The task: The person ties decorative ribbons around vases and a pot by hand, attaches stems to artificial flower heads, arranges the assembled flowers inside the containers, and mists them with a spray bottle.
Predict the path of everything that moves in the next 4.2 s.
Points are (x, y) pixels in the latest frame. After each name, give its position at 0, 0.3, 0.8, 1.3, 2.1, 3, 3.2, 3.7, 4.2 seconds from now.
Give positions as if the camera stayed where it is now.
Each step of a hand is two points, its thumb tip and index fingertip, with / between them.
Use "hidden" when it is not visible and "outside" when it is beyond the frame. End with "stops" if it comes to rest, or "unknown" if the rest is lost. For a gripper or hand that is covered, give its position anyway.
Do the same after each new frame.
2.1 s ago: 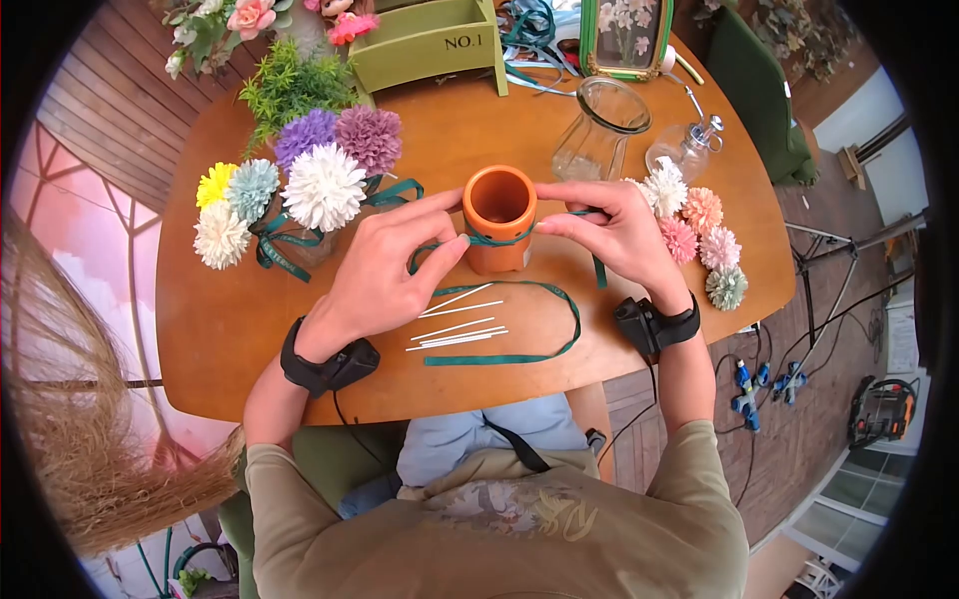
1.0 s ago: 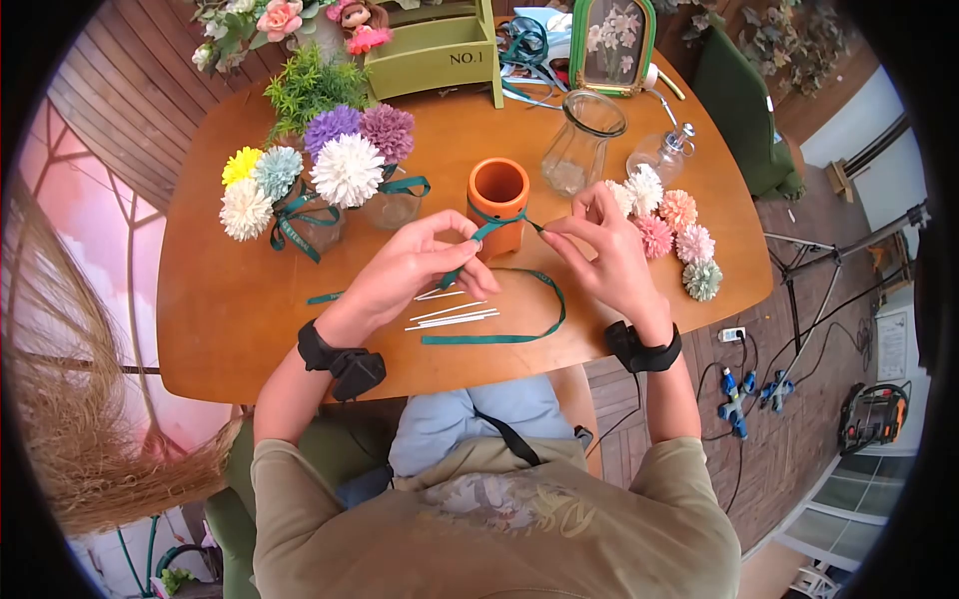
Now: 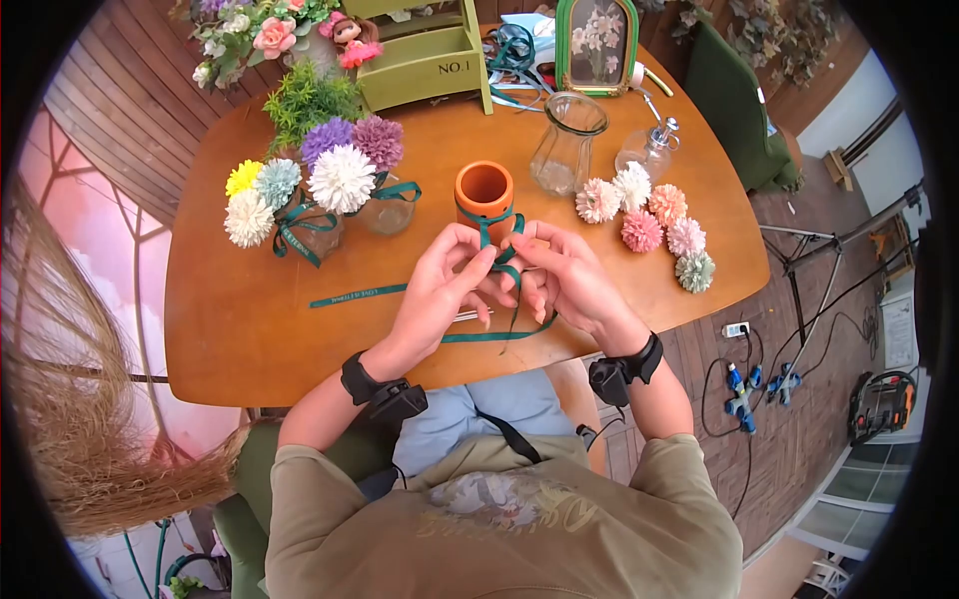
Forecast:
dark green ribbon: (494, 240) (490, 243) (486, 238) (489, 231) (493, 229) (499, 220) stops
left hand: (495, 248)/(491, 249) (480, 237)/(481, 246) (475, 231)/(481, 242) (476, 234)/(480, 234) (478, 239)/(485, 245) (468, 247)/(457, 242) (459, 239)/(451, 235) (447, 229)/(440, 227) (478, 233)/(457, 230)
right hand: (523, 233)/(511, 247) (513, 255)/(514, 242) (505, 274)/(500, 257) (506, 247)/(504, 236) (512, 244)/(507, 229) (523, 218)/(516, 186) (529, 212)/(517, 186) (543, 205)/(537, 201) (542, 210)/(540, 209)

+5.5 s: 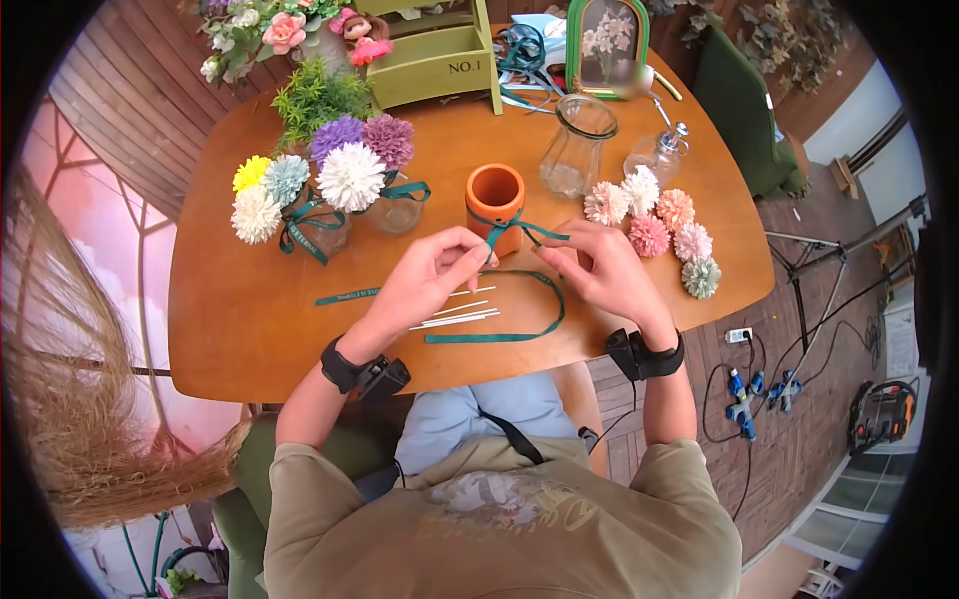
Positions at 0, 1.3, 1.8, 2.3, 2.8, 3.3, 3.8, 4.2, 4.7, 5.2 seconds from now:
left hand: (486, 252)/(488, 260) (506, 270)/(508, 270) (497, 249)/(503, 262) (495, 237)/(509, 243) (502, 239)/(512, 239) (501, 241)/(507, 242) (498, 241)/(505, 242) (498, 245)/(497, 250) (475, 235)/(468, 227) (472, 244)/(468, 239)
right hand: (551, 254)/(550, 247) (513, 242)/(511, 234) (519, 259)/(521, 238) (519, 257)/(524, 244) (522, 253)/(526, 241) (520, 242)/(526, 223) (523, 234)/(528, 220) stops

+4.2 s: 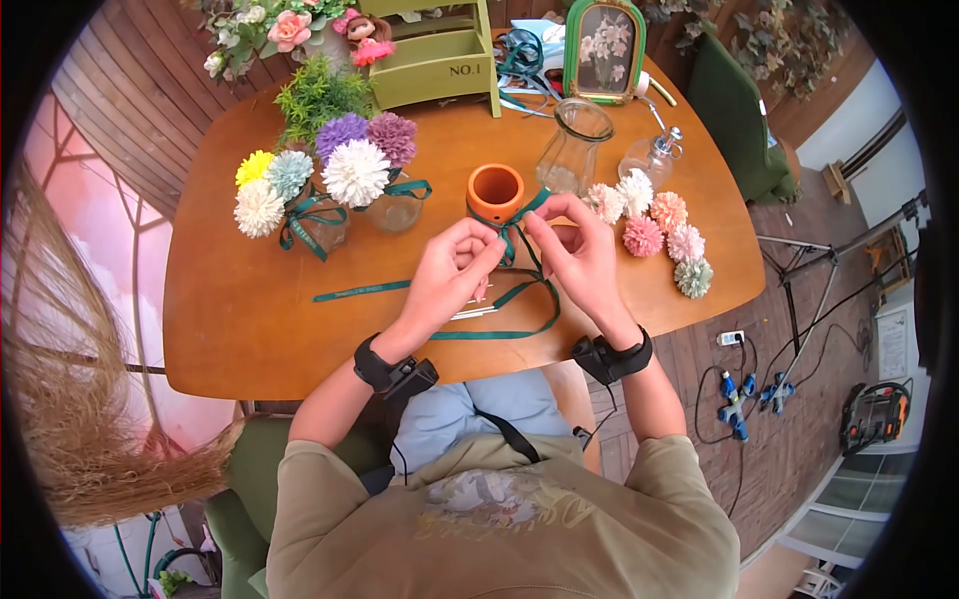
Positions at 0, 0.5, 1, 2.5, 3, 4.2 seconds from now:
left hand: (498, 241)/(497, 246) (476, 232)/(469, 224) (473, 240)/(469, 236) (476, 230)/(479, 246) (487, 236)/(488, 238) (463, 222)/(459, 237)

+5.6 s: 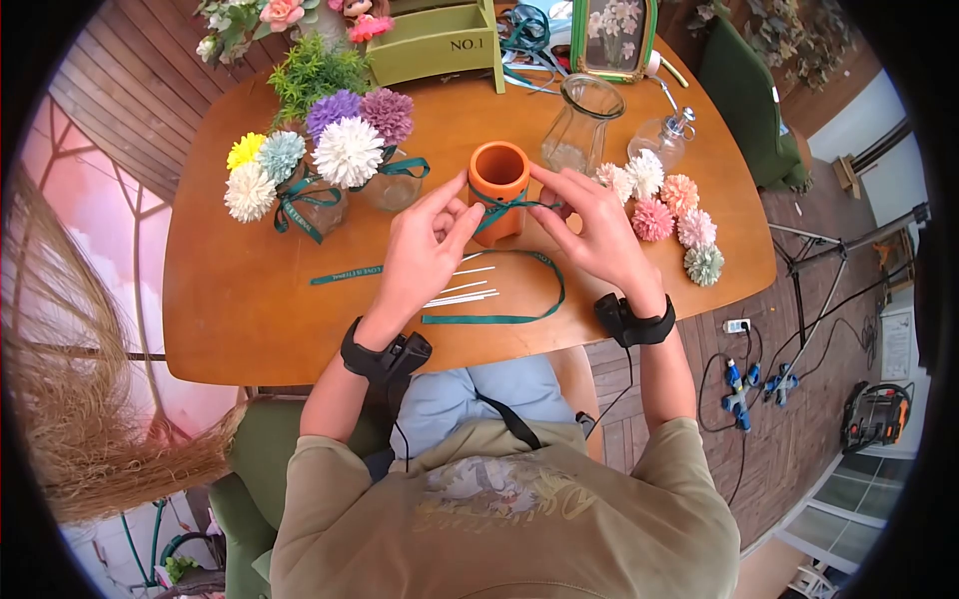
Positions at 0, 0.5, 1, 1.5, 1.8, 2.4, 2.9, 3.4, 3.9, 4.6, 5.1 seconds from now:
dark green ribbon: (502, 205) (505, 206) (507, 211) (515, 210) (517, 210) (517, 214) (515, 215) (515, 216) (516, 216) (516, 217) (519, 226)
left hand: (478, 213)/(465, 174) (471, 213)/(443, 161) (476, 227)/(462, 194) (512, 254)/(504, 244) (509, 258)/(503, 251) (510, 238)/(518, 234) (504, 221)/(519, 223) (504, 220)/(514, 221) stops
right hand: (538, 214)/(528, 163) (543, 209)/(550, 193) (547, 217)/(555, 208) (524, 233)/(522, 233) (511, 233)/(510, 232) (535, 241)/(528, 215) (533, 247)/(522, 229) (526, 251)/(518, 239) (526, 253)/(520, 241) (528, 224)/(533, 213) (526, 254)/(535, 248)

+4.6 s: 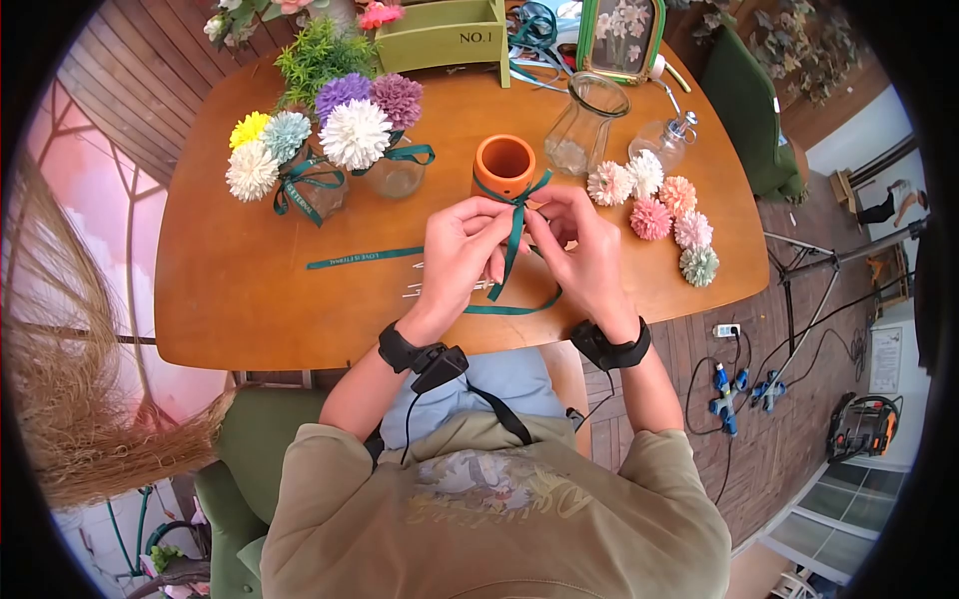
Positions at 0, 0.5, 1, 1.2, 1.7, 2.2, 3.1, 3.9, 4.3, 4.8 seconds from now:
left hand: (509, 211)/(514, 215) (508, 210)/(512, 211) (512, 213)/(513, 215) (510, 215)/(515, 216) (505, 219)/(511, 217) (502, 217)/(507, 219) (490, 217)/(485, 222) (449, 289)/(446, 274) (454, 288)/(446, 282) (436, 286)/(437, 278)
right hand: (531, 215)/(537, 204) (528, 244)/(538, 238) (536, 251)/(539, 242) (531, 237)/(537, 227) (532, 226)/(528, 211) (530, 229)/(528, 210) (542, 213)/(546, 200) (611, 216)/(618, 204) (631, 219)/(643, 201) (634, 228)/(644, 216)

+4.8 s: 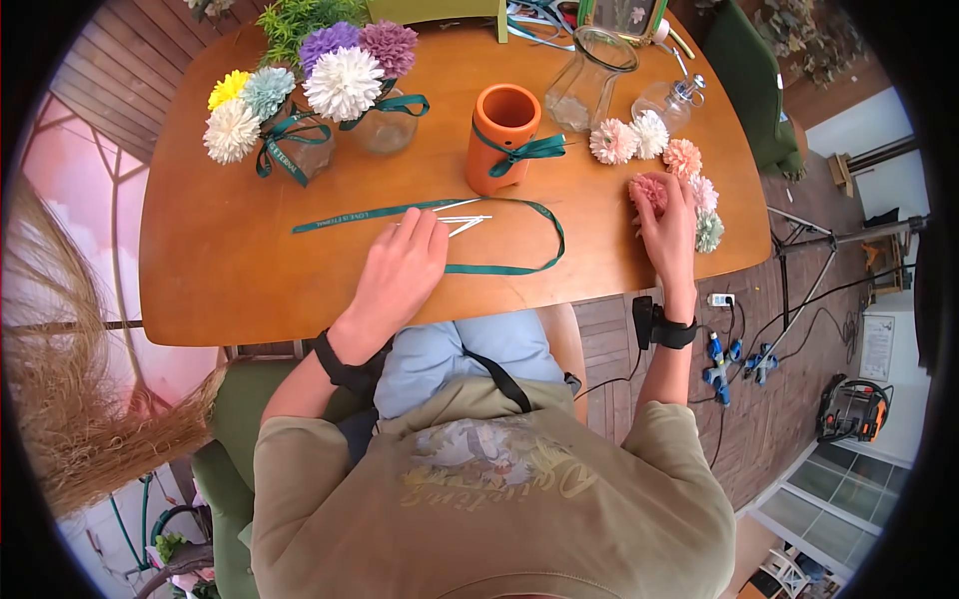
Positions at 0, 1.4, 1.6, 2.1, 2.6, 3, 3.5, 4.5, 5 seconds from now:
coral pink flower head: (647, 192) outside outside outside outside outside (557, 64) (529, 91) (529, 91)
pale blush flower head: (613, 142) hidden hidden hidden hidden hidden hidden (610, 133) (660, 64)
thin white stem: (453, 225) (457, 35) (453, 34) (452, 29) (452, 32) (420, 44) (509, 95) hidden hidden
left hand: (431, 245)/(432, 236) (483, 6)/outside (484, 7)/outside (468, 1)/outside (473, 1)/outside (462, 7)/outside (473, 98)/(463, 90) (443, 227)/(458, 209) (497, 134)/(506, 122)
right hand: (639, 188)/(650, 176) outside outside outside outside outside (548, 82)/(542, 21) (614, 148)/(628, 129) (654, 92)/(667, 48)

